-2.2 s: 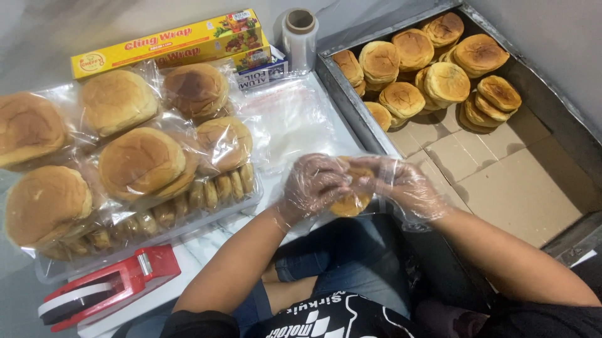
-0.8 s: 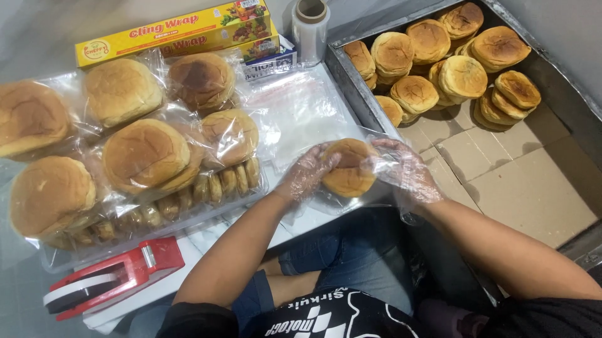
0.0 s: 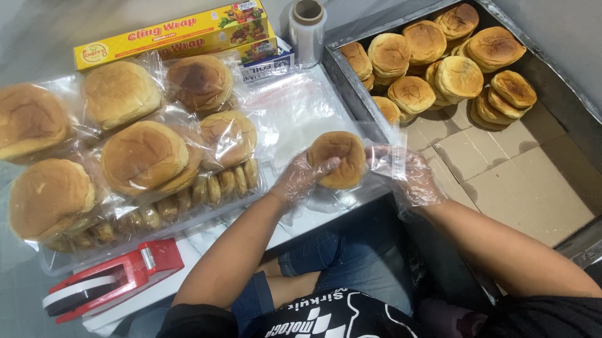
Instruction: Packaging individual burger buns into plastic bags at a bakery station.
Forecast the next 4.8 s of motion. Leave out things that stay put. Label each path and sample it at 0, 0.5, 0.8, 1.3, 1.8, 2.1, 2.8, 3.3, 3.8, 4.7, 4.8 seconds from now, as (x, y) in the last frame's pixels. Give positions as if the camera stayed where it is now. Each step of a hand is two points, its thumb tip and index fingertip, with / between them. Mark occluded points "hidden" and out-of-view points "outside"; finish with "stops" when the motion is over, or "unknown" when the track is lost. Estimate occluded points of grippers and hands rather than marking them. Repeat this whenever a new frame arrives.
small burger bun in clear plastic bag: (337, 160) (319, 139) (327, 144) (354, 166) (340, 161) (338, 162) (341, 166) (338, 173) (338, 175) (331, 178) (331, 177)
left hand: (338, 157)/(336, 148) (318, 133)/(316, 129) (327, 138)/(319, 122) (330, 154)/(327, 134) (316, 136)/(318, 133) (311, 134)/(317, 132) (316, 141)/(313, 148) (305, 137)/(306, 151) (304, 151)/(297, 137) stops
right hand: (366, 168)/(374, 149) (356, 177)/(356, 142) (361, 159)/(358, 139) (392, 140)/(373, 131) (379, 141)/(370, 137) (380, 139)/(376, 140) (379, 146)/(375, 156) (378, 159)/(381, 176) (380, 169)/(384, 169) (352, 193)/(343, 174) (357, 189)/(345, 172)

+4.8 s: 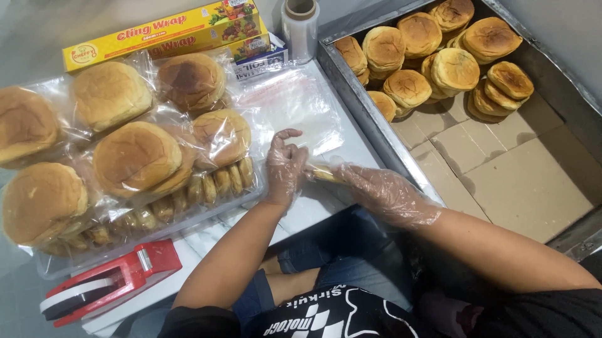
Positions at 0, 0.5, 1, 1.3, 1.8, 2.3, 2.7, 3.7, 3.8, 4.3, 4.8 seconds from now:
small burger bun in clear plastic bag: (327, 175) (351, 146) (336, 165) (338, 179) (341, 184) (325, 155) (327, 159) (346, 146) (347, 149) (265, 116) (218, 127)
left hand: (303, 149)/(297, 134) (338, 158)/(309, 119) (354, 168)/(347, 145) (352, 178)/(344, 161) (349, 182)/(346, 169) (337, 147)/(330, 138) (337, 149)/(332, 141) (359, 161)/(344, 134) (359, 172)/(342, 141) (195, 186)/(163, 151) (154, 198)/(96, 181)
right hand: (354, 186)/(342, 169) (360, 158)/(370, 121) (333, 178)/(341, 139) (359, 159)/(353, 155) (378, 156)/(369, 148) (339, 189)/(342, 189) (331, 210)/(338, 215) (356, 150)/(359, 148) (361, 150)/(358, 142) (283, 108)/(293, 90) (235, 119)/(240, 98)

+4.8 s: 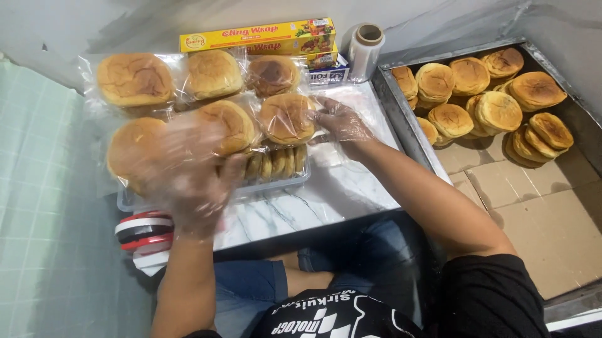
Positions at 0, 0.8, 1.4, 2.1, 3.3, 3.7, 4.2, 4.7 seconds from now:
small burger bun in clear plastic bag: (288, 118) (291, 121) (293, 122) (295, 124) (276, 70) stops
large burger bun in clear plastic bag: (137, 146) (151, 135) (142, 147) (147, 144) (150, 152) (156, 138) (154, 141) (151, 144)
left hand: (242, 156)/(210, 131) (199, 157)/(140, 125) (164, 160)/(97, 149) (167, 163)/(141, 141) (166, 177)/(127, 145) (167, 165)/(141, 137) (174, 169)/(120, 134) (163, 185)/(90, 151)
right hand: (306, 113)/(310, 99) (313, 119)/(328, 99) (325, 125)/(331, 106) (317, 124)/(330, 108) (299, 69)/(321, 47) (300, 78)/(316, 55) (316, 65)/(334, 35) (345, 116)/(355, 83)

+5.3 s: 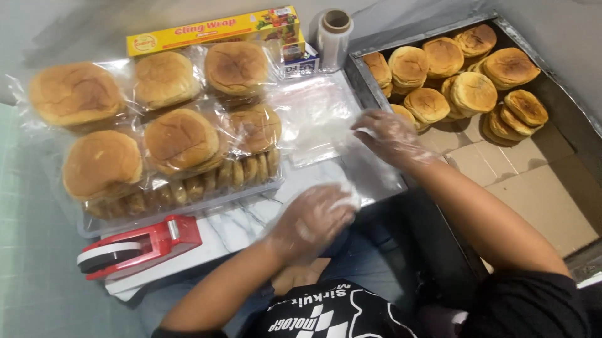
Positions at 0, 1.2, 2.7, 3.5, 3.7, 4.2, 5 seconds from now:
empty clear plastic bag: hidden (314, 116) (314, 116) (316, 115) (316, 116) (315, 116) (361, 37)
left hand: (345, 216)/(342, 204) (355, 181)/(346, 160) (356, 179)/(347, 158) (357, 178)/(348, 157) (355, 180)/(347, 159) (356, 179)/(348, 158) (363, 179)/(346, 155)
right hand: (354, 134)/(352, 128) (334, 131)/(331, 133) (346, 139)/(341, 135) (344, 143)/(339, 140) (345, 144)/(340, 141) (340, 147)/(338, 145) (407, 73)/(404, 67)

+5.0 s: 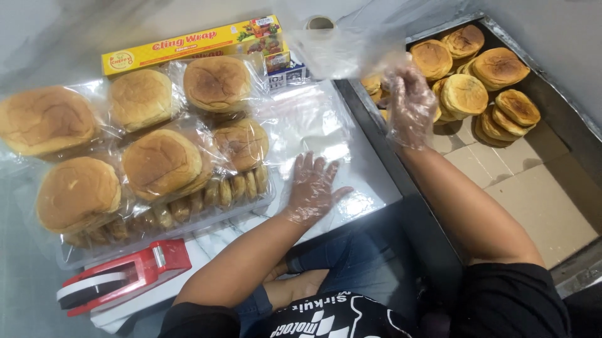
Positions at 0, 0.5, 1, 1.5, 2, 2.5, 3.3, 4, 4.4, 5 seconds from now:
empty clear plastic bag: (343, 45) (346, 191) (350, 166) (348, 167) (350, 166) (349, 166) (347, 170) (354, 173) (361, 181) (356, 177)
left hand: (354, 190)/(336, 165) (343, 179)/(322, 142) (306, 159)/(308, 143) (308, 152)/(312, 137) (317, 154)/(303, 133) (316, 153)/(301, 132) (317, 154)/(295, 130) (354, 182)/(341, 141) (371, 212)/(368, 164) (337, 162)/(339, 156)
right hand: (392, 80)/(389, 74) (347, 213)/(342, 201) (372, 150)/(383, 121) (366, 162)/(367, 141) (366, 152)/(368, 142) (376, 152)/(378, 125) (364, 159)/(370, 146) (364, 164)/(364, 140) (370, 161)/(371, 129) (359, 178)/(359, 156)

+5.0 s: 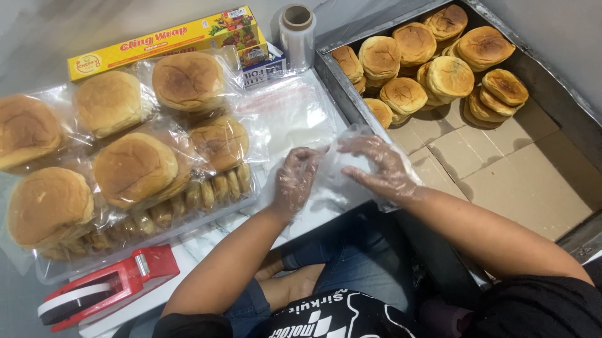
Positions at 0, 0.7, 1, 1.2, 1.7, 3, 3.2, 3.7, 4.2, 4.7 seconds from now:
empty clear plastic bag: (340, 171) (340, 173) (339, 175) (338, 175) (339, 181) (343, 164) (341, 172) (339, 156) (325, 182) (332, 173)
left hand: (320, 157)/(322, 150) (328, 169)/(323, 162) (322, 163)/(322, 159) (320, 166)/(317, 162) (338, 190)/(337, 184) (349, 204)/(363, 169) (361, 207)/(371, 180) (348, 197)/(360, 176) (341, 184)/(345, 173) (306, 161)/(310, 155)
right hand: (343, 172)/(341, 149) (340, 170)/(337, 162) (336, 174)/(330, 155) (338, 178)/(330, 162) (359, 147)/(369, 148) (339, 178)/(333, 149) (333, 197)/(324, 158) (356, 162)/(335, 154) (330, 192)/(318, 169) (418, 109)/(420, 90)

